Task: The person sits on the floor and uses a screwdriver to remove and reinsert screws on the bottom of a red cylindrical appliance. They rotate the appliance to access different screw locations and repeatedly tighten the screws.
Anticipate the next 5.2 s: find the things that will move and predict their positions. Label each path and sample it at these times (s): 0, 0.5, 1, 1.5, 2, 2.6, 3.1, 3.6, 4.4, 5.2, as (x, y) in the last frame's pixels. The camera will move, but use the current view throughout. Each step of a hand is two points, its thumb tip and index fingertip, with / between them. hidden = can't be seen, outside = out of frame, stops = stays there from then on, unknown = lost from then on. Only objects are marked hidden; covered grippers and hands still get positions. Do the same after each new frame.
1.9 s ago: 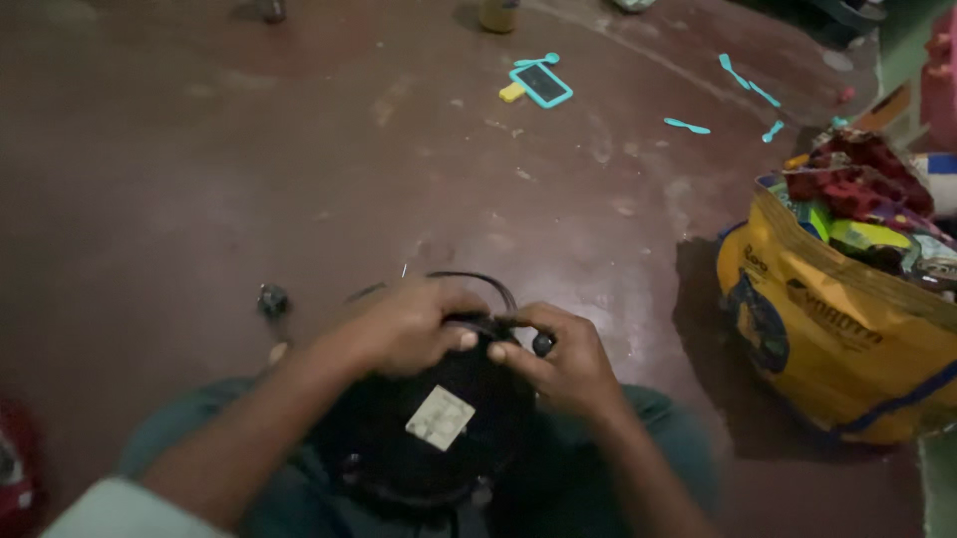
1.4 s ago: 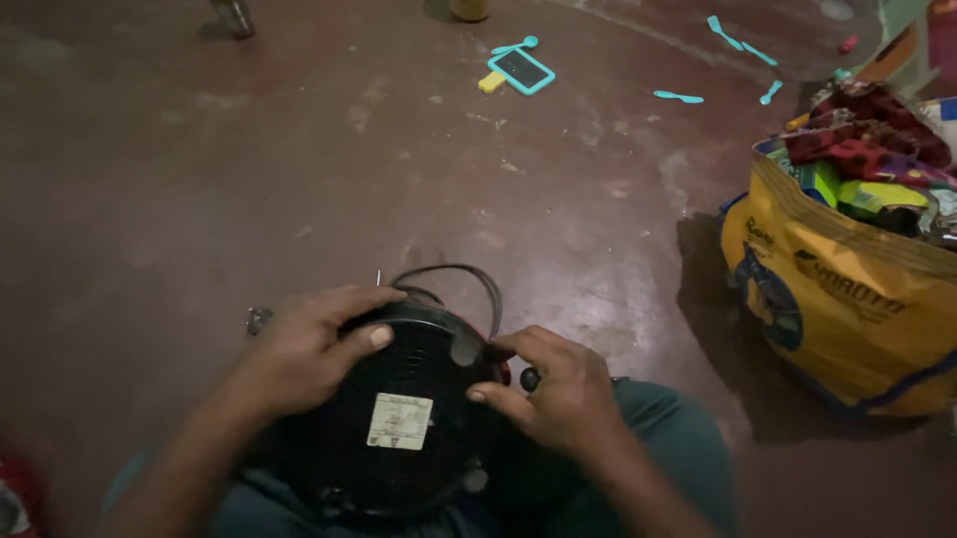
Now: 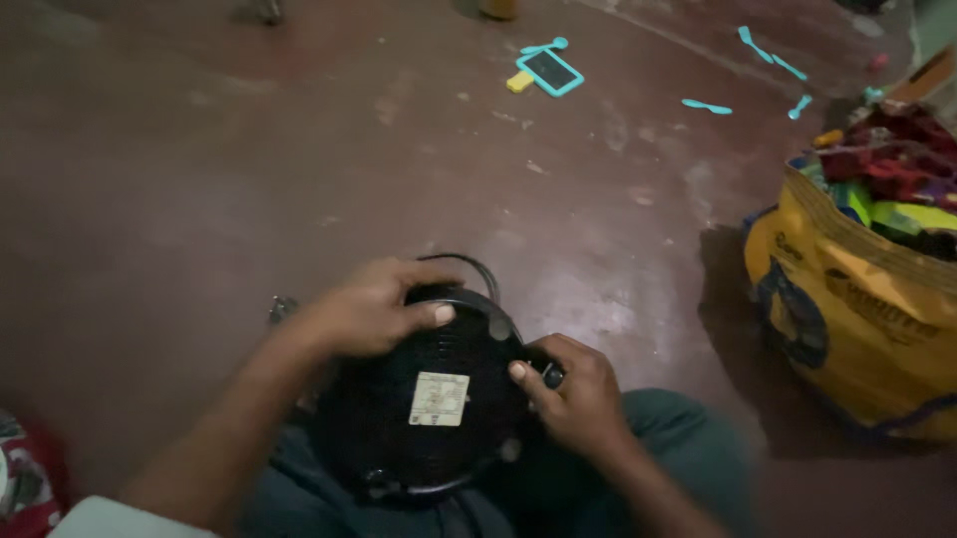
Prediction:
red cylindrical appliance with black base: (425, 392) (428, 392) (435, 363) (456, 381) (432, 391) (449, 389) (452, 385) (452, 374) (457, 368) (460, 352)
green-handled screwdriver: (552, 375) (556, 374) (565, 361) (598, 336) hidden hidden (542, 277) (534, 326) (433, 339) (424, 258)
left hand: (444, 314)/(455, 281) (440, 321)/(468, 283) (354, 347)/(348, 298) (416, 400)/(401, 330) (420, 395)/(400, 328) (424, 336)/(434, 283) (431, 329)/(444, 280) (431, 313)/(443, 268) (438, 307)/(447, 262) (431, 278)/(438, 239)
right hand: (515, 367)/(527, 361) (519, 362)/(530, 356) (525, 358)/(535, 363) (539, 356)/(546, 305) (458, 367)/(449, 307) (460, 333)/(465, 284) (495, 304)/(513, 266) (726, 322)/(653, 358) (421, 364)/(483, 326) (467, 284)/(517, 222)

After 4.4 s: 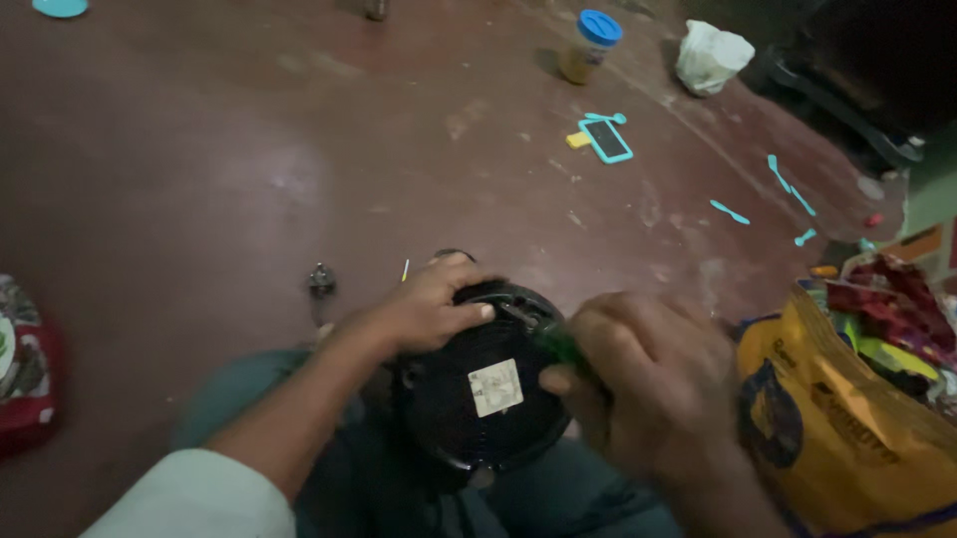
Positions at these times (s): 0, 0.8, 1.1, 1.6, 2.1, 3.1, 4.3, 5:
red cylindrical appliance with black base: (487, 377) (492, 363) (494, 358) (494, 358) (490, 354) (489, 353) (486, 344) (490, 316)
green-handled screwdriver: (553, 338) (535, 273) (522, 266) (525, 255) (524, 239) (506, 232) (663, 234) (587, 311)
left hand: (488, 317)/(502, 281) (488, 291)/(499, 259) (488, 289)/(498, 256) (484, 286)/(497, 254) (478, 281)/(494, 258) (473, 281)/(484, 257) (461, 273)/(442, 242) (469, 263)/(472, 226)
right hand: (545, 354)/(592, 339) (571, 303)/(624, 266) (529, 287)/(564, 237) (560, 281)/(607, 241) (558, 256)/(604, 206) (531, 236)/(570, 170) (713, 264)/(705, 254) (607, 333)/(606, 318)

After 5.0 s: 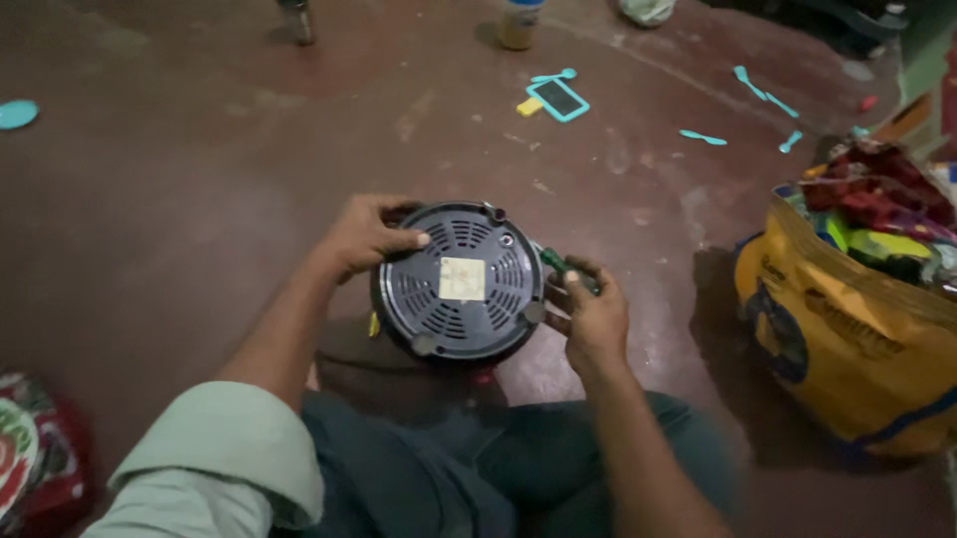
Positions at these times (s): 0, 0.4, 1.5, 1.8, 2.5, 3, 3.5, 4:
red cylindrical appliance with black base: (459, 284) (445, 280) (416, 289) (429, 287) (415, 291) stops
green-handled screwdriver: (547, 257) (536, 254) (517, 277) (532, 283) (507, 238) (473, 241) (440, 277) (444, 282)
left hand: (425, 241)/(423, 208) (420, 226)/(428, 198) (346, 254)/(356, 248) (386, 298)/(371, 279) (442, 377)/(419, 363) (440, 377)/(418, 363) (425, 378)/(403, 365) (418, 387)/(415, 354)
right hand: (569, 272)/(567, 259) (554, 280)/(552, 264) (494, 341)/(512, 294) (496, 346)/(525, 290) (460, 382)/(501, 263) (455, 383)/(471, 271) (440, 382)/(467, 308) (439, 375)/(475, 314)

